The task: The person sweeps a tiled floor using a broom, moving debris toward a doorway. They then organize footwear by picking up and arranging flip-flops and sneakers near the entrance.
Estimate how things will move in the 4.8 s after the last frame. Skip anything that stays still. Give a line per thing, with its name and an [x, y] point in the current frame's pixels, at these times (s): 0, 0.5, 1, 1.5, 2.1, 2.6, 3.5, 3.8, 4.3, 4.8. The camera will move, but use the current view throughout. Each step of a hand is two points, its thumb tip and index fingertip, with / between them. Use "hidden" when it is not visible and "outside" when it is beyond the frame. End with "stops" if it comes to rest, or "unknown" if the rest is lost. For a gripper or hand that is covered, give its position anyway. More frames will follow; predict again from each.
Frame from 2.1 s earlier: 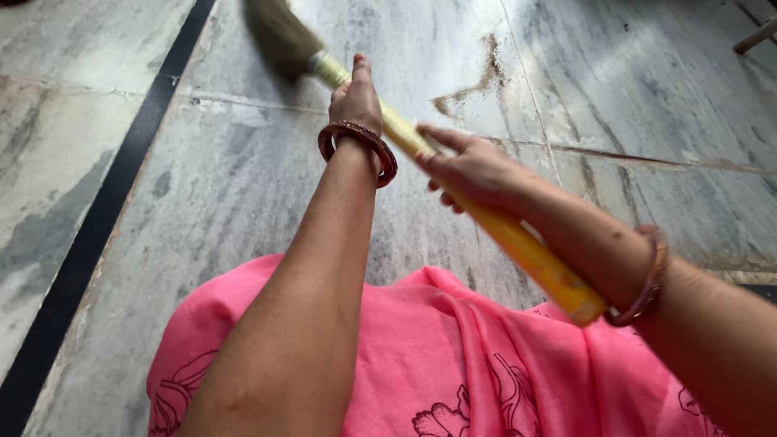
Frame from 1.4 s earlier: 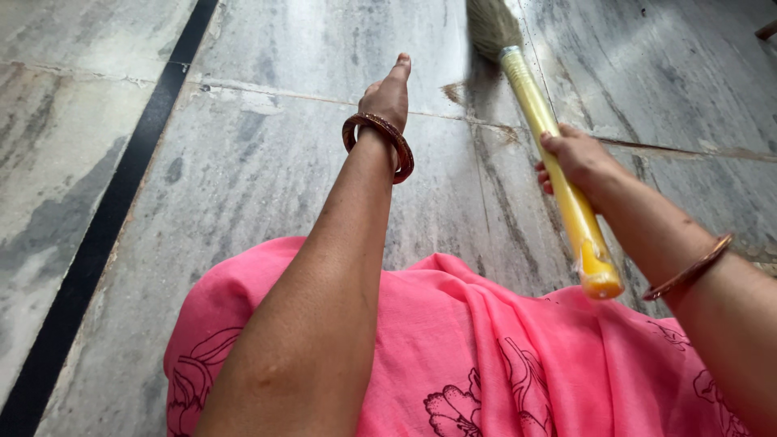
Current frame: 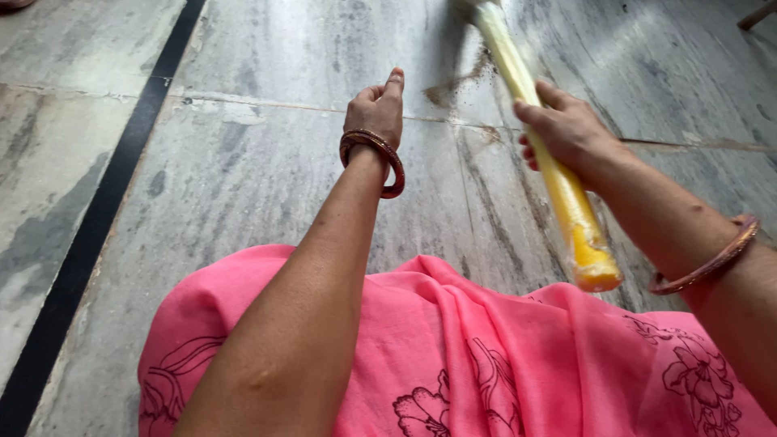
grass broom with yellow handle: [520, 87] [427, 110] [529, 96] [440, 118] [535, 103] [679, 145] [590, 120] [734, 153] [764, 191] [597, 115]
left hand: [400, 70]/[396, 99] [415, 78]/[396, 108] [423, 91]/[385, 107] [404, 90]/[371, 104] [543, 173]/[509, 200] [610, 239]/[582, 209] [552, 206]/[545, 158] [647, 231]/[666, 179] [643, 251]/[678, 210] [584, 173]/[556, 157]
right hand: [521, 112]/[545, 87] [455, 150]/[454, 113] [534, 123]/[547, 97] [469, 167]/[469, 130] [546, 132]/[549, 125] [626, 192]/[612, 173] [621, 211]/[614, 195] [636, 218]/[628, 194] [634, 227]/[623, 203] [623, 232]/[618, 196]

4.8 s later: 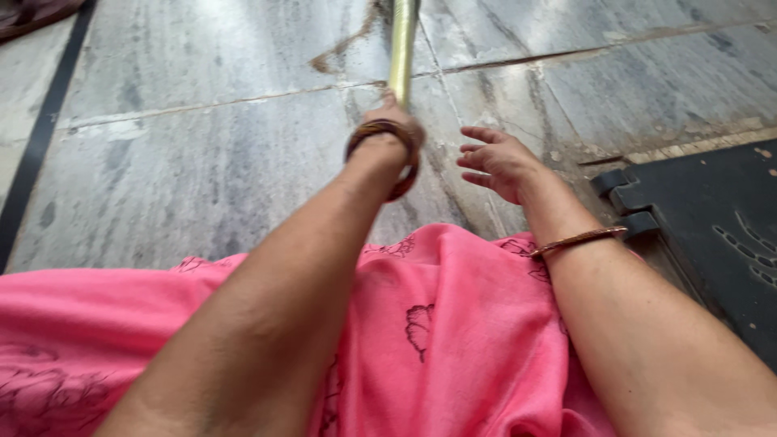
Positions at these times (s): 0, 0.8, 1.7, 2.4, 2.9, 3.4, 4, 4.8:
grass broom with yellow handle: [402, 55] [536, 94] [435, 59] [504, 85] [399, 67] [539, 106] [365, 29] hidden
left hand: [405, 112]/[389, 104] [453, 186]/[476, 133] [421, 156]/[402, 117] [426, 175]/[438, 138] [398, 159]/[381, 128] [430, 191]/[457, 155] [369, 130]/[358, 100] unknown
right hand: [465, 162]/[463, 131] [485, 172]/[482, 156] [478, 176]/[476, 158] [473, 177]/[472, 160] [457, 177]/[458, 157] [468, 178]/[463, 166] [423, 147]/[427, 149] unknown

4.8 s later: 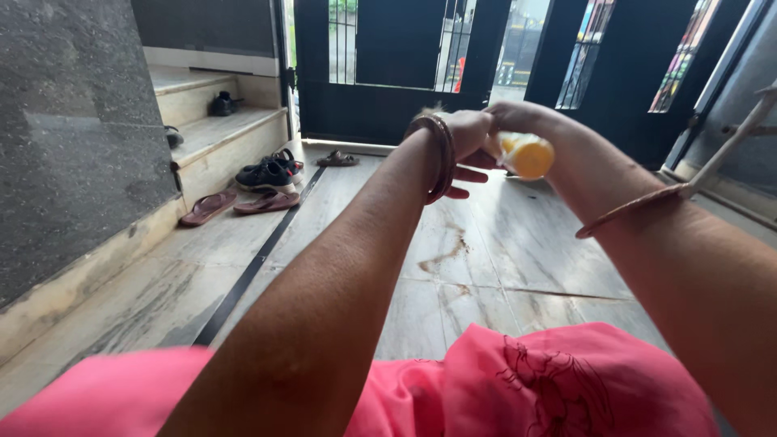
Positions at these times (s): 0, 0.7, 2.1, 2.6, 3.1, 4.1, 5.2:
grass broom with yellow handle: [507, 146] [486, 120] [399, 157] [412, 194] [393, 211] [345, 213] [420, 207]
left hand: [492, 132]/[497, 150] [473, 118]/[477, 133] [416, 164]/[415, 175] [425, 198]/[420, 216] [418, 193]/[396, 191] [380, 174]/[357, 166] [408, 200]/[389, 205]
right hand: [468, 114]/[460, 126] [478, 116]/[480, 124] [432, 188]/[433, 172] [425, 214]/[427, 191] [412, 236]/[411, 222] [383, 248]/[379, 238] [427, 227]/[434, 217]

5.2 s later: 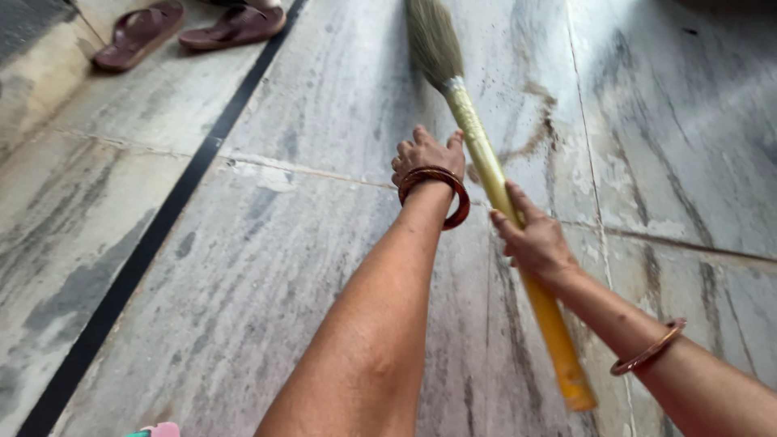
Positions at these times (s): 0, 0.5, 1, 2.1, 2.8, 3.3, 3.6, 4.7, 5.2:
grass broom with yellow handle: [483, 158] [472, 241] [500, 145] [427, 203] [587, 233] [564, 184] [500, 142] [491, 154] [461, 237]
left hand: [459, 134]/[416, 130] [467, 128]/[418, 125] [483, 133]/[459, 160] [397, 234]/[399, 204] [544, 250]/[593, 231] [543, 222]/[527, 225] [493, 153]/[482, 188] [459, 187]/[460, 206] [452, 133]/[434, 128]
right hand: [492, 215]/[508, 180] [501, 300]/[494, 265] [513, 167]/[521, 150] [524, 205]/[523, 203] [591, 150]/[585, 134] [597, 192]/[595, 179] [574, 192]/[577, 185] [462, 167]/[469, 181] [453, 246]/[475, 206]

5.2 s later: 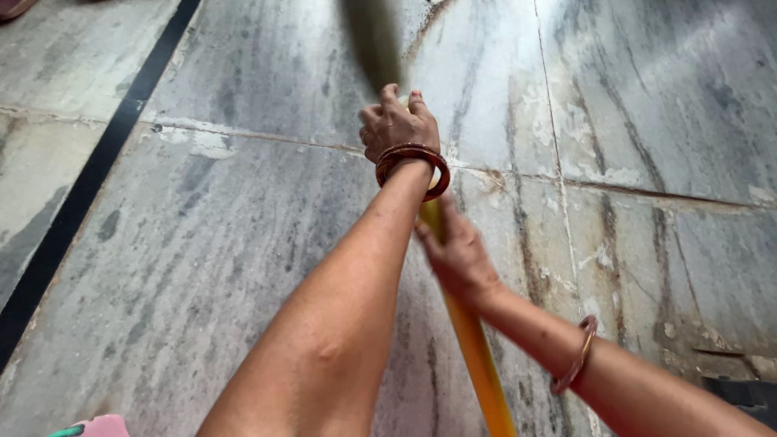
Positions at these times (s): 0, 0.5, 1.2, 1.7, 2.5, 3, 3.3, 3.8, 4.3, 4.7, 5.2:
grass broom with yellow handle: [427, 209] [498, 157] [322, 211] [505, 121] [499, 139] [410, 171] [441, 167] [503, 122] [360, 181] [498, 137] [429, 166]
left hand: [413, 97]/[393, 93] [391, 109]/[367, 108] [384, 61]/[353, 57] [368, 75]/[352, 85] [413, 70]/[399, 74] [424, 53]/[406, 50] [418, 65]/[404, 68] [414, 77]/[399, 82] [418, 86]/[398, 80] [411, 82]/[394, 86] [419, 66]/[432, 32]
right hand: [419, 220]/[440, 175] [499, 196]/[516, 157] [358, 265]/[357, 247] [499, 147]/[519, 113] [497, 171]/[510, 138] [401, 180]/[401, 156] [439, 198]/[448, 159] [495, 149]/[517, 112] [392, 242]/[391, 208] [499, 172]/[514, 135] [415, 168]/[421, 176]

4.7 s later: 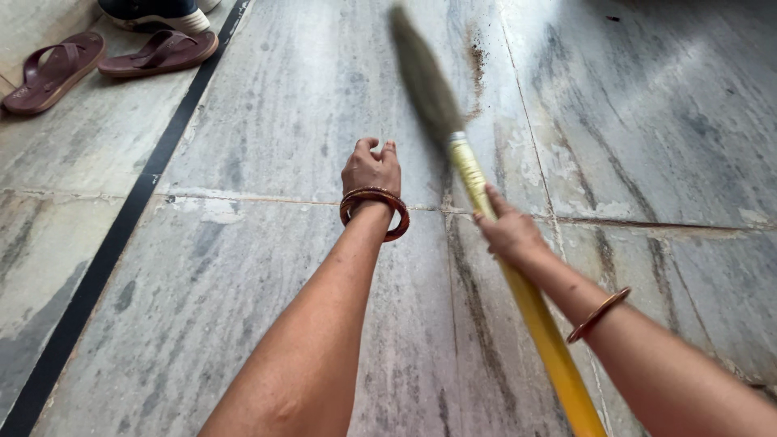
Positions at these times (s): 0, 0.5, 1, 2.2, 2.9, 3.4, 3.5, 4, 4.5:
grass broom with yellow handle: [474, 185] [410, 215] [426, 225] [391, 250] [415, 237] [431, 230] [455, 212] [423, 212] [427, 238]
left hand: [389, 141]/[375, 144] [395, 127]/[404, 98] [386, 159]/[402, 129] [389, 158]/[403, 138] [414, 145]/[420, 140] [391, 173]/[412, 154] [391, 178]/[409, 157] [401, 162]/[416, 148] [400, 171]/[416, 154]
right hand: [477, 217]/[488, 182] [396, 218]/[404, 224] [428, 248]/[436, 217] [389, 272]/[394, 232] [396, 248]/[405, 208] [432, 256]/[435, 218] [461, 244]/[470, 210] [415, 228]/[428, 192] [432, 264]/[437, 228]

